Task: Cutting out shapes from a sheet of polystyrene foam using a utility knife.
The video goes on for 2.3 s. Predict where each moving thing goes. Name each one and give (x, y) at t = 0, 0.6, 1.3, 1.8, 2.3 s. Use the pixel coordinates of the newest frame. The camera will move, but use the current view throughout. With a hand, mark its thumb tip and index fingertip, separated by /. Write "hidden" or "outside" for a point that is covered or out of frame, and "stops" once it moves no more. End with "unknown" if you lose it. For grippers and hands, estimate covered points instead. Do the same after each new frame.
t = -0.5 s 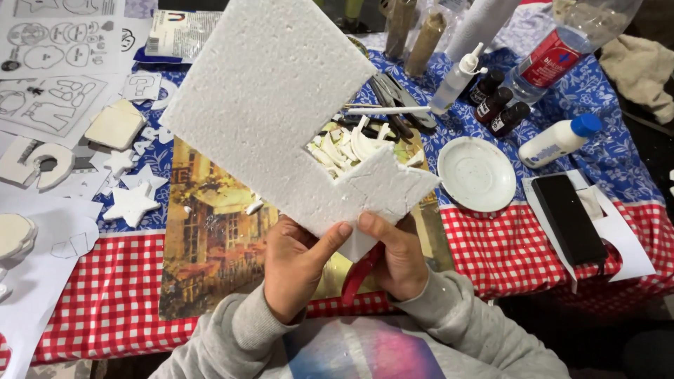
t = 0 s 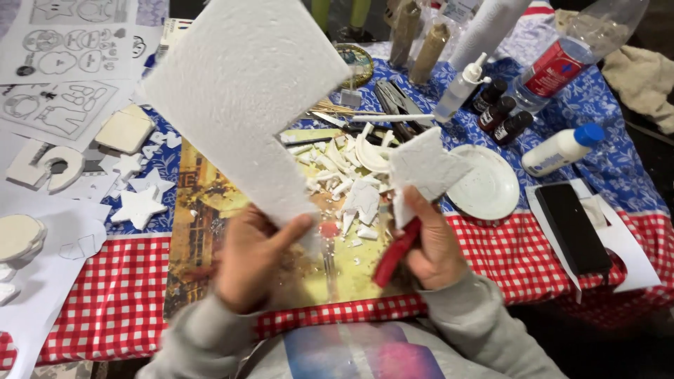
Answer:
large white foam sheet: (247, 86) outside (114, 30) stops
small white foam piece with traced outline: (423, 171) (397, 174) (350, 184) (345, 223) (342, 208)
red utility knife: (399, 248) (413, 241) (391, 231) (403, 231) (405, 221)
left hand: (307, 220)/(303, 205) (6, 44)/(4, 64) (326, 173)/(328, 138) (346, 245)/(344, 217) (346, 218)/(344, 201)
right hand: (413, 194)/(403, 190) (405, 195)/(401, 184) (358, 205)/(351, 182) (375, 217)/(372, 204) (397, 205)/(382, 203)

